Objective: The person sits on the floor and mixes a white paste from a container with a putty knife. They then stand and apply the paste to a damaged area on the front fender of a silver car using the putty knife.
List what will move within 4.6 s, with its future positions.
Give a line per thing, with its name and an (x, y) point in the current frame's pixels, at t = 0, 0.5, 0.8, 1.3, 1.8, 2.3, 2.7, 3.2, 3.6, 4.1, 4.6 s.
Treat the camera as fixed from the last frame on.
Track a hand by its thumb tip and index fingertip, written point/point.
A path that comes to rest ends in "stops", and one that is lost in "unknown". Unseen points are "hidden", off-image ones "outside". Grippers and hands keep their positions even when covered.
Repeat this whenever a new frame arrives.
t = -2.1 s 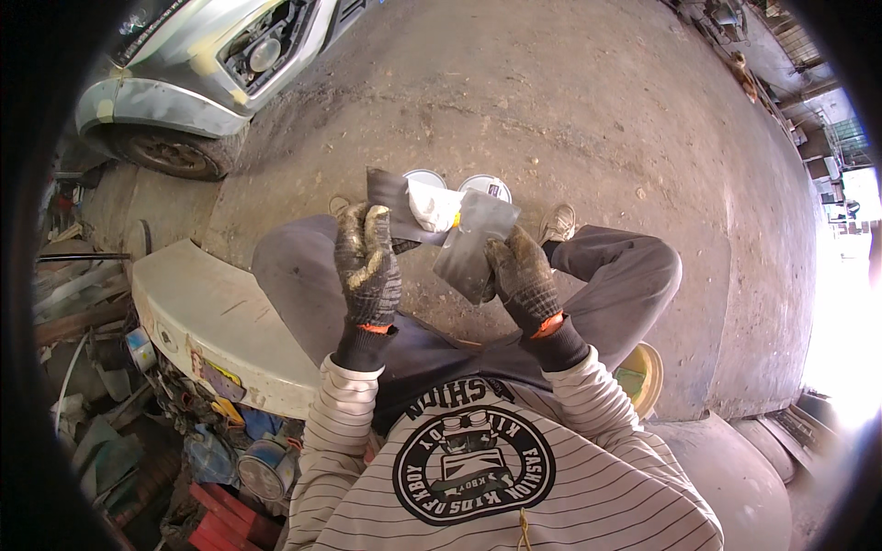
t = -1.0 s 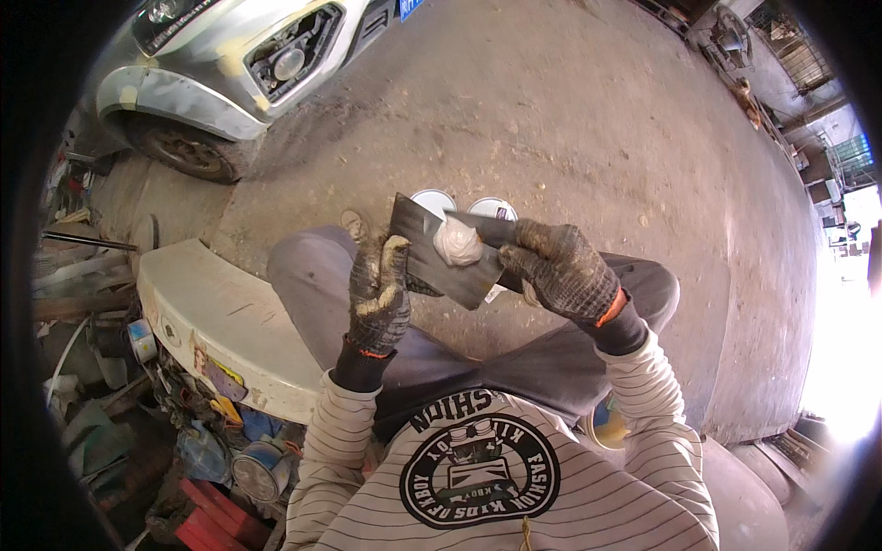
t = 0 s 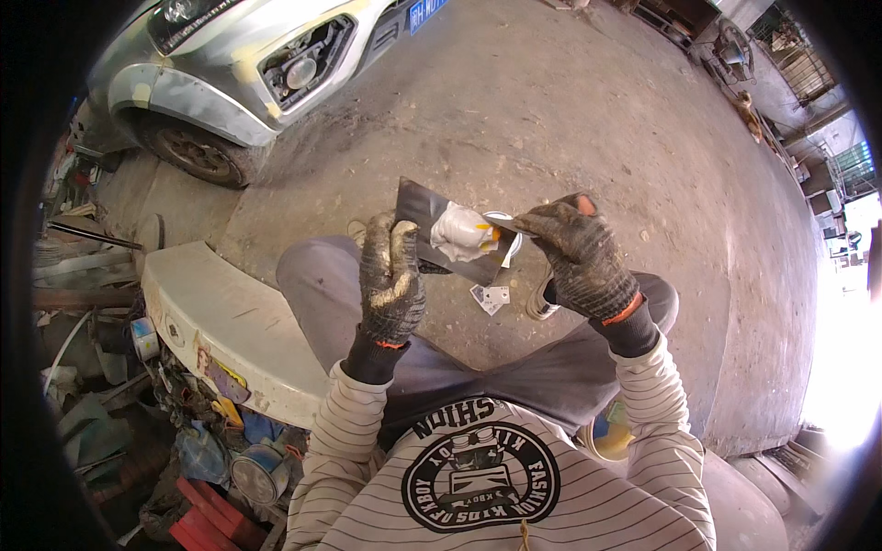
dark metal putty scraper: (448, 231) (444, 221) (450, 227) (455, 236) (463, 205) (473, 143) (498, 42) hidden hidden hidden hidden
shiny metal putty knife: (507, 226) (496, 252) (498, 241) (523, 235) (497, 230) (533, 145) (548, 97) hidden hidden hidden hidden
left hand: (406, 235)/(408, 225) (429, 245)/(425, 234) (445, 266)/(443, 242) (409, 240)/(407, 218) (437, 223)/(434, 206) (431, 132)/(436, 129) (476, 58)/(475, 35) unknown
right hand: (552, 242)/(527, 213) (509, 246)/(508, 238) (515, 230)/(510, 222) (531, 256)/(522, 230) (524, 279)/(508, 228) (562, 159)/(547, 137) (564, 93)/(562, 96) unknown

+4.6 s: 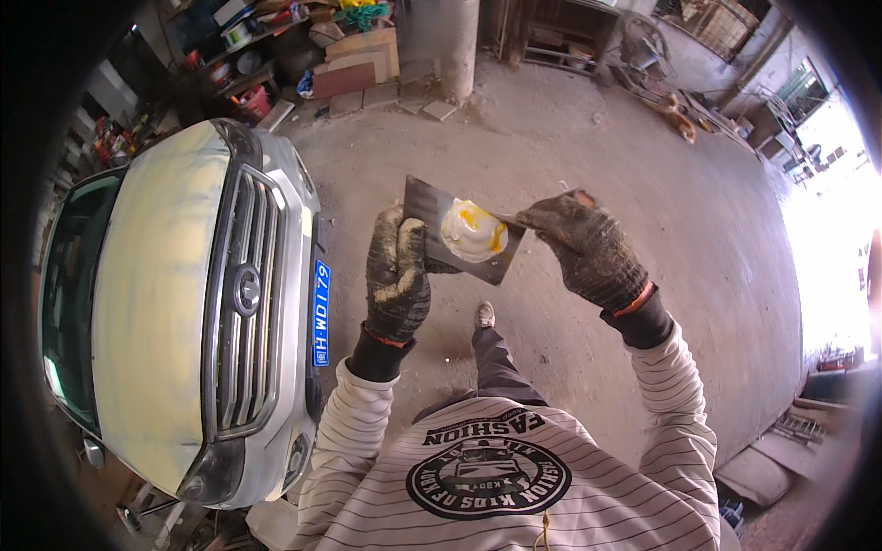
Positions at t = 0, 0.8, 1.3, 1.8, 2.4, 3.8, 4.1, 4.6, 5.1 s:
dark metal putty scraper: (459, 231) (363, 84) (320, 62) (290, 40) (251, 48) (184, 99) (172, 102) (161, 117) (146, 128)
shiny metal putty knife: (514, 220) (390, 88) (336, 48) (302, 34) (270, 32) (188, 85) (178, 94) (164, 105) (156, 125)
left hand: (409, 236)/(406, 214) (366, 94)/(359, 82) (304, 68)/(303, 66) (286, 47)/(285, 43) (245, 54)/(243, 53) (186, 101)/(181, 102) (174, 102)/(171, 104) (156, 121)/(155, 124) (146, 128)/(144, 131)
right hand: (545, 232)/(524, 213) (393, 78)/(389, 85) (343, 47)/(339, 48) (317, 31)/(304, 29) (276, 30)/(272, 29) (196, 78)/(189, 80) (185, 88)/(179, 90) (168, 101)/(164, 104) (155, 123)/(155, 125)

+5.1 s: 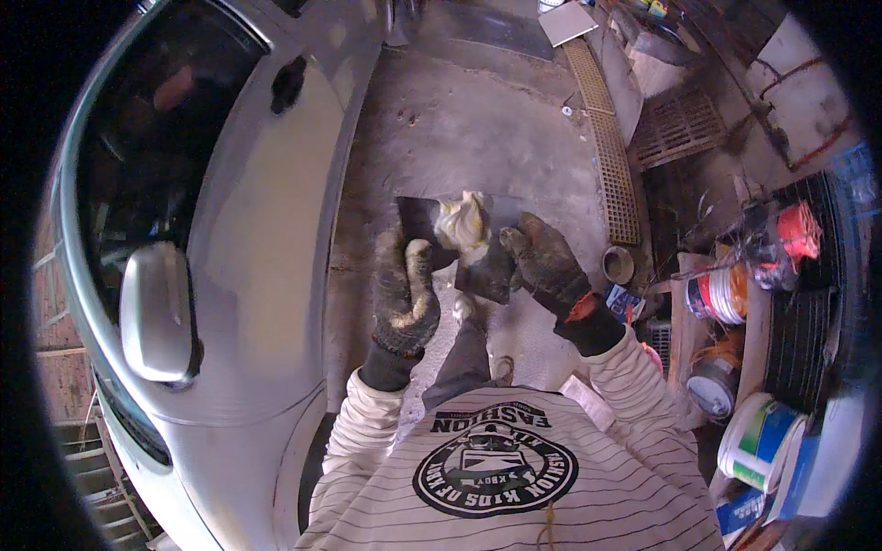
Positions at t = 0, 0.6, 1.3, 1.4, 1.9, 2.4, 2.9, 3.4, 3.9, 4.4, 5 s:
dark metal putty scraper: (434, 229) (443, 73) outside outside outside outside outside outside outside outside outside
shiny metal putty knife: (492, 248) (471, 39) outside outside outside outside outside outside outside outside outside
left hand: (416, 249)/(413, 226) (411, 69)/(411, 66) outside outside outside outside outside outside outside outside outside
right hand: (506, 233)/(506, 222) (481, 42)/(473, 36) outside outside outside outside outside outside outside outside outside

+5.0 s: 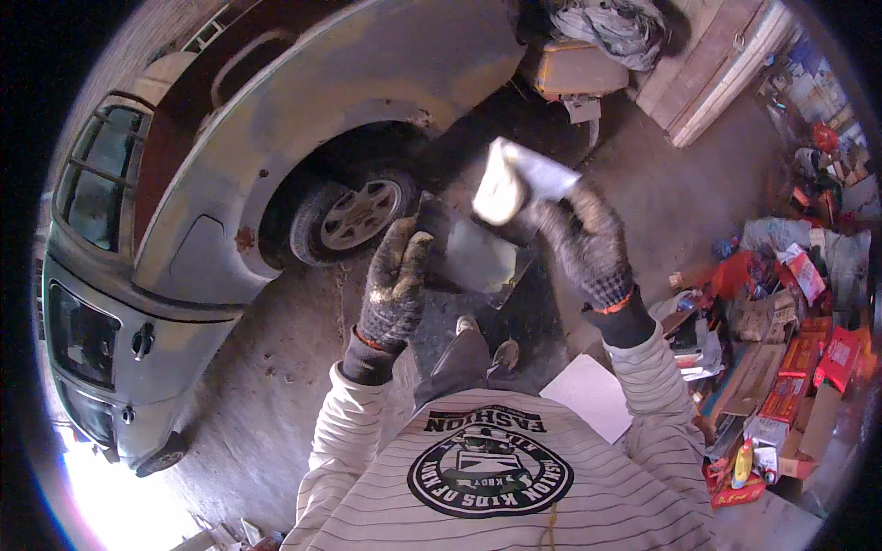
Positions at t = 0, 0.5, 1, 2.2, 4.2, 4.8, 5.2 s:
dark metal putty scraper: (470, 252) (425, 130) (430, 114) (447, 127) (454, 118) (410, 89) (432, 89)
shiny metal putty knife: (528, 186) (460, 157) (449, 84) (473, 56) (478, 74) (458, 91) (457, 74)
left hand: (424, 250)/(419, 221) (406, 153)/(399, 131) (395, 120)/(400, 111) (408, 134)/(397, 123) (432, 137)/(417, 108) (407, 99)/(401, 93) (416, 98)/(414, 86)
right hand: (536, 208)/(534, 188) (502, 180)/(468, 148) (476, 92)/(463, 81) (488, 69)/(473, 52) (490, 66)/(484, 62) (497, 104)/(464, 84) (492, 84)/(469, 64)

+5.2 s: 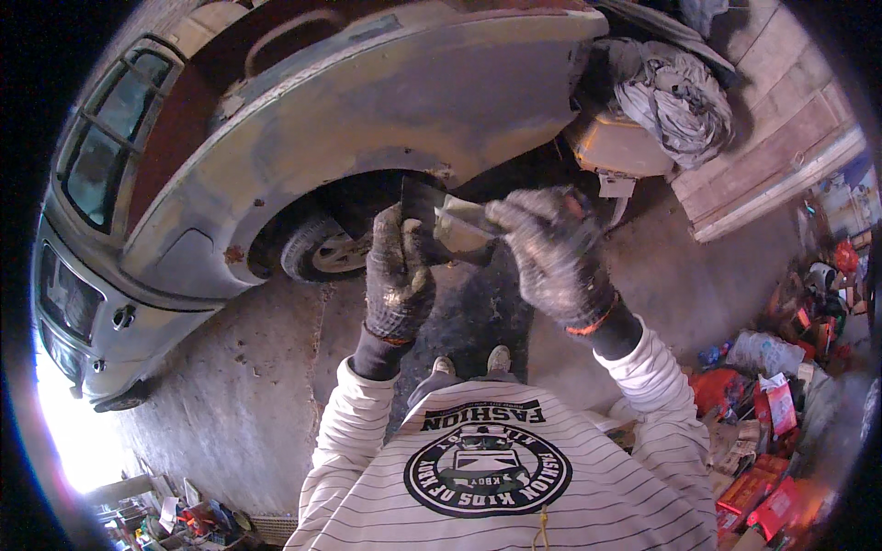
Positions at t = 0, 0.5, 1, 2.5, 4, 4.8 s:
dark metal putty scraper: (438, 220) (403, 211) (435, 225) (420, 225) stops
shiny metal putty knife: (473, 218) (527, 192) (480, 222) (491, 212) (466, 254) (499, 202)
left hand: (417, 230)/(419, 208) (373, 235)/(364, 207) (431, 256)/(429, 227) (376, 231)/(377, 213) (408, 238)/(397, 210) (378, 240)/(368, 216)
right hand: (512, 239)/(490, 212) (539, 210)/(535, 185) (494, 207)/(498, 191) (535, 217)/(521, 203) (502, 270)/(474, 240) (541, 214)/(528, 195)

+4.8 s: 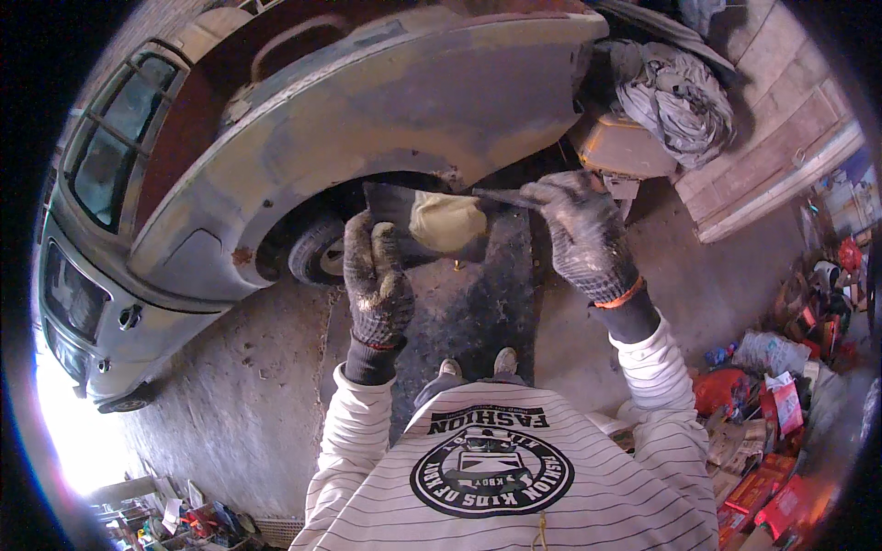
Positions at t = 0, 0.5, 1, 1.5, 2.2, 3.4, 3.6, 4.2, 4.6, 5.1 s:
dark metal putty scraper: (425, 222) (439, 226) (438, 248) (440, 217) (417, 221) (420, 222) (438, 227) (436, 231) (434, 219) (449, 231)
shiny metal putty knife: (504, 198) (487, 231) (481, 222) (481, 225) (539, 195) (481, 234) (483, 222) (502, 215) (495, 240) (490, 213)
left hand: (387, 236)/(377, 213) (438, 262)/(429, 229) (393, 238)/(398, 226) (422, 234)/(415, 211) (387, 242)/(378, 218) (407, 235)/(405, 217) (418, 239)/(411, 214) (395, 238)/(390, 214) (411, 251)/(402, 220) (452, 265)/(443, 223)
right hand: (546, 210)/(533, 191) (503, 225)/(506, 204) (513, 237)/(505, 217) (522, 263)/(495, 228) (557, 209)/(554, 188) (525, 255)/(498, 226) (527, 264)/(497, 224) (551, 227)/(520, 206) (511, 236)/(520, 215) (507, 196)/(508, 185)

